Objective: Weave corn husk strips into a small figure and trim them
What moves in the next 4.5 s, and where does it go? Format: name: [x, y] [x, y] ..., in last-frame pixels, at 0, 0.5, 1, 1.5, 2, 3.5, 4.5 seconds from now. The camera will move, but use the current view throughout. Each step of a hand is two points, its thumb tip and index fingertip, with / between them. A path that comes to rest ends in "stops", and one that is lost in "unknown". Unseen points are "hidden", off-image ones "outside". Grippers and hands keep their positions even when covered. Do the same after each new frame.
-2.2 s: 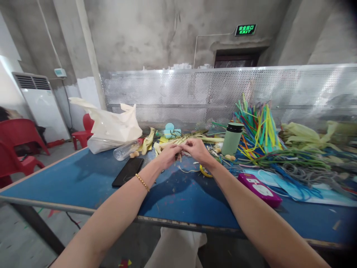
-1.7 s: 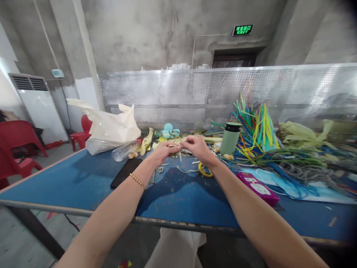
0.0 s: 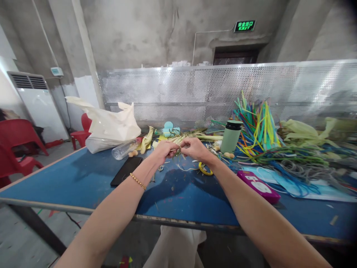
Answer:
left hand: [180, 148]/[175, 150] [182, 146]/[178, 149] [183, 147]/[175, 149] [183, 147]/[176, 149] [186, 147]/[180, 151] [182, 141]/[180, 143] [183, 144]/[179, 147]
right hand: [180, 151]/[179, 152] [178, 143]/[182, 146] [179, 142]/[182, 146] [180, 141]/[183, 145] [179, 142]/[181, 145] [177, 144]/[181, 149] [178, 147]/[182, 153]

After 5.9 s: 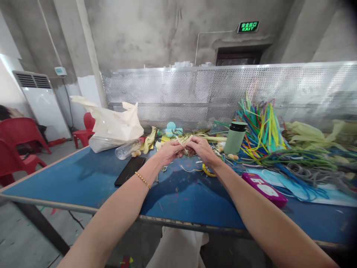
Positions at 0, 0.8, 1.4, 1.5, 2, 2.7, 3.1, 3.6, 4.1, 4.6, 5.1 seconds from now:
right hand: [186, 144]/[189, 147] [184, 143]/[186, 146] [184, 144]/[187, 148] [184, 143]/[187, 148] [183, 143]/[186, 149] [182, 148]/[183, 149] [181, 148]/[181, 148] [183, 149]/[182, 147] [182, 147]/[183, 147] [182, 148]/[184, 149] [183, 147]/[186, 147]

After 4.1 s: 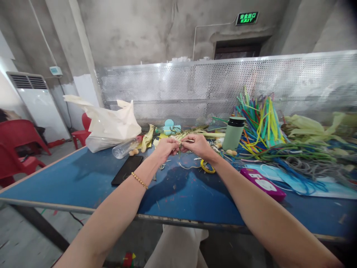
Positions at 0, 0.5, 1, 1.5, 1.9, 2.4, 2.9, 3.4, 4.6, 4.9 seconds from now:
right hand: [179, 144]/[180, 144] [179, 145]/[181, 146] [180, 145]/[183, 144] [178, 145]/[183, 146] [179, 141]/[183, 145] [176, 147]/[180, 150] [178, 146]/[183, 150] [178, 145]/[185, 149] [178, 144]/[184, 148] [180, 142]/[184, 146]

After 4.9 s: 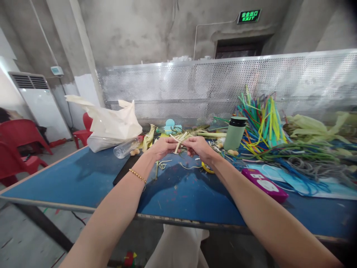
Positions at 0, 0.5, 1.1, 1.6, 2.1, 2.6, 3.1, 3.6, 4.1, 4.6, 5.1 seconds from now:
left hand: [183, 147]/[182, 145] [182, 145]/[181, 144] [181, 145]/[181, 146] [185, 144]/[182, 147] [186, 142]/[180, 147] [182, 141]/[178, 145] [182, 143]/[178, 146] [183, 144]/[180, 146] [186, 148]/[183, 149] [186, 150]/[184, 151] [186, 152]/[184, 153]
right hand: [181, 143]/[185, 146] [177, 143]/[182, 151] [176, 148]/[184, 150] [177, 149]/[183, 152] [176, 150]/[180, 153] [178, 143]/[183, 147] [179, 148]/[184, 150] [178, 145]/[183, 149] stops

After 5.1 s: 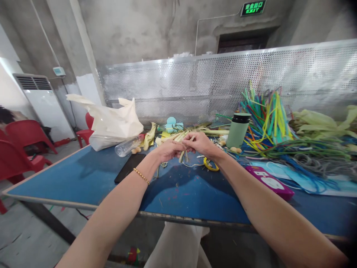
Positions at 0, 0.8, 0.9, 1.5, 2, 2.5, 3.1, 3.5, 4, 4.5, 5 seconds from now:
left hand: [189, 150]/[186, 151] [189, 151]/[188, 150] [189, 150]/[187, 150] [188, 140]/[185, 143] [189, 144]/[184, 146] [187, 146]/[186, 147] [186, 145]/[185, 144] [185, 146]/[185, 145] [187, 148]/[184, 146] [186, 134]/[186, 142] [188, 144]/[186, 148]

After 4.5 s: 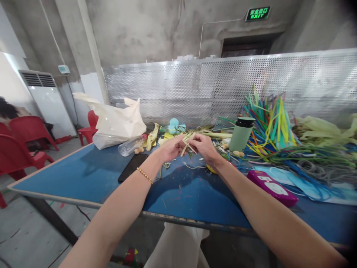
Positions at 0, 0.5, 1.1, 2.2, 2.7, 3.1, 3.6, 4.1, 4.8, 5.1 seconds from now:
left hand: [189, 136]/[189, 144] [191, 145]/[189, 149] unknown
right hand: [188, 140]/[193, 144] [187, 141]/[191, 146] [187, 141]/[191, 146] [185, 143]/[188, 150] [185, 145]/[189, 149] [185, 145]/[189, 149] [184, 140]/[190, 147] [192, 136]/[192, 137] [190, 135]/[190, 141] [190, 139]/[191, 143]

